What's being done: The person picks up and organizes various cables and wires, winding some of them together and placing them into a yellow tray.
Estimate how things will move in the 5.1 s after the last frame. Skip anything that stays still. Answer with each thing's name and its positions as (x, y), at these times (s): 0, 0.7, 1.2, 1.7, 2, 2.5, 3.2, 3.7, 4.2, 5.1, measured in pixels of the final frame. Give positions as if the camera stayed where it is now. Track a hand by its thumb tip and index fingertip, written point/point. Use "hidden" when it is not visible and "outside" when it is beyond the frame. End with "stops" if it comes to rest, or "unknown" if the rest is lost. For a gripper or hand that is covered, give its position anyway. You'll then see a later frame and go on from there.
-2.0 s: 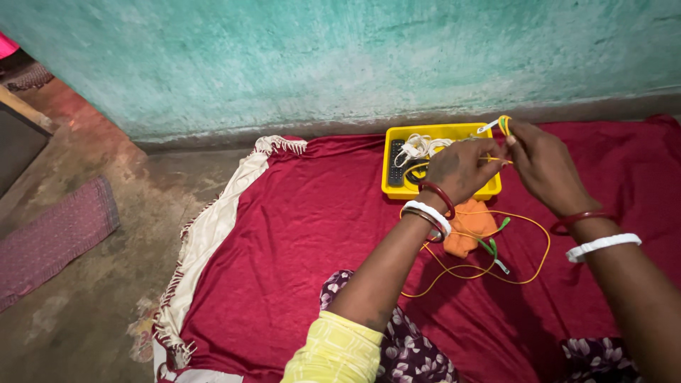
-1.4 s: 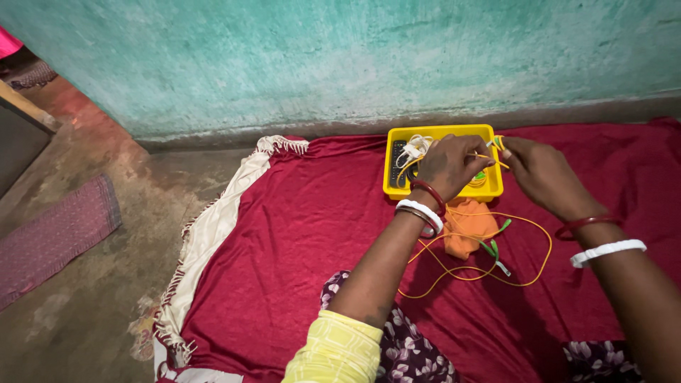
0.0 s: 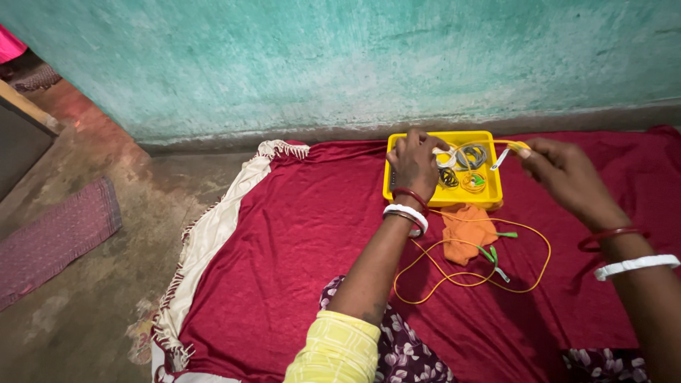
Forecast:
yellow cable with green connectors: (511, 146) (500, 145) (496, 146) (512, 157) (495, 168) (484, 175) (479, 165) (489, 180) (492, 178) (497, 164)
left hand: (434, 158)/(445, 149) (478, 164)/(476, 140) (458, 153)/(465, 146) (443, 169)/(452, 166) (452, 184)/(457, 171) (471, 164)/(481, 145) (470, 173)/(479, 176) (462, 177)/(469, 179) (454, 192)/(461, 171) (486, 159)/(486, 159)
right hand: (521, 156)/(523, 168) (510, 150)/(509, 166) (512, 148)/(508, 168) (523, 150)/(504, 153) (504, 163)/(489, 155) (492, 171)/(480, 165) (507, 159)/(489, 157) (501, 170)/(486, 167) (501, 176)/(491, 176) (518, 157)/(509, 174)

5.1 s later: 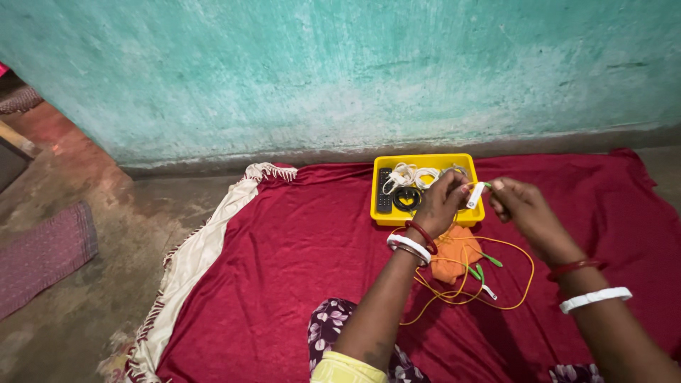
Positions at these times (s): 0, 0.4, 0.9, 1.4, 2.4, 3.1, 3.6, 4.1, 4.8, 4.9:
yellow cable with green connectors: (477, 190) (486, 161) (488, 182) (483, 171) (500, 150) (505, 141) (486, 131) (468, 134) (488, 69) (487, 57)
left hand: (467, 185)/(466, 185) (467, 188)/(477, 195) (475, 186)/(472, 196) (463, 161)/(457, 166) (476, 178)/(478, 179) (478, 193)/(479, 198) (472, 152)/(468, 153) (463, 113)/(455, 116) (472, 99)/(470, 117) (473, 107)/(473, 116)
right hand: (495, 185)/(487, 200) (517, 157)/(505, 148) (498, 165)/(494, 147) (496, 176)/(488, 188) (502, 151)/(491, 130) (500, 150)/(499, 124) (487, 146)/(488, 115) (482, 151)/(464, 144) (494, 67)/(481, 50) (487, 58)/(480, 38)

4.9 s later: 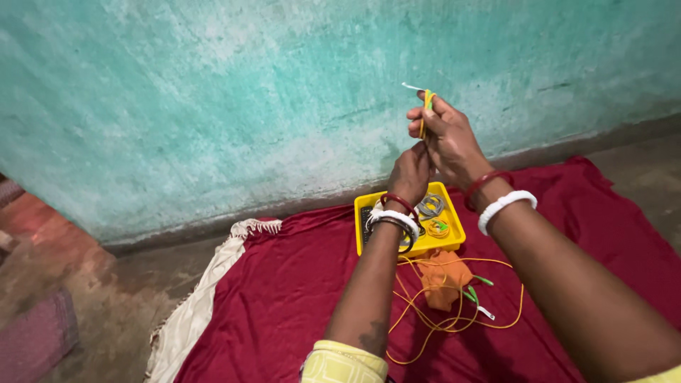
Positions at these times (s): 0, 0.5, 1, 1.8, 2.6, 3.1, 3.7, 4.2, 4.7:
yellow cable with green connectors: (427, 109) (428, 109) (413, 147) (411, 153) (414, 138) (419, 119) (415, 147) (426, 140) (422, 166)
left hand: (426, 147)/(429, 155) (434, 150)/(434, 152) (401, 140)/(401, 139) (400, 150)/(403, 150) (400, 137)/(408, 134) (429, 152)/(437, 154) (427, 175)/(438, 185) (425, 173)/(430, 177) (415, 166)/(416, 173)
right hand: (426, 109)/(418, 96) (427, 120)/(424, 122) (423, 150)/(426, 157) (417, 152)/(417, 164) (419, 133)/(414, 141) (420, 113)/(409, 112) (414, 145)/(407, 143) (422, 136)/(414, 137) (425, 168)/(429, 174)

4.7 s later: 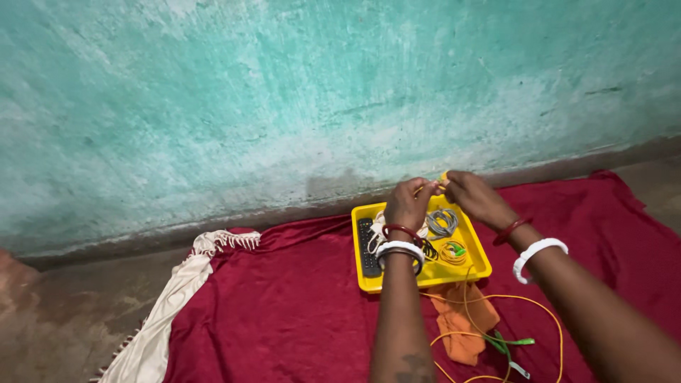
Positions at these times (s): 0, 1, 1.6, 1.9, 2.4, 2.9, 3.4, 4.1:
yellow cable with green connectors: (443, 182) (431, 181) (467, 151) (458, 178) (444, 196) (441, 193) (464, 161) (476, 170)
left hand: (435, 183)/(435, 191) (415, 187)/(425, 189) (464, 206)/(464, 202) (445, 198)/(448, 194) (442, 187)/(438, 186) (423, 174)/(427, 187) (443, 196)/(449, 212) (470, 217)/(468, 218)
right hand: (445, 184)/(449, 192) (455, 165)/(433, 175) (464, 153)/(456, 140) (455, 186)/(456, 191) (443, 198)/(449, 210) (457, 190)/(450, 207) (482, 156)/(457, 152) (470, 180)/(462, 179)

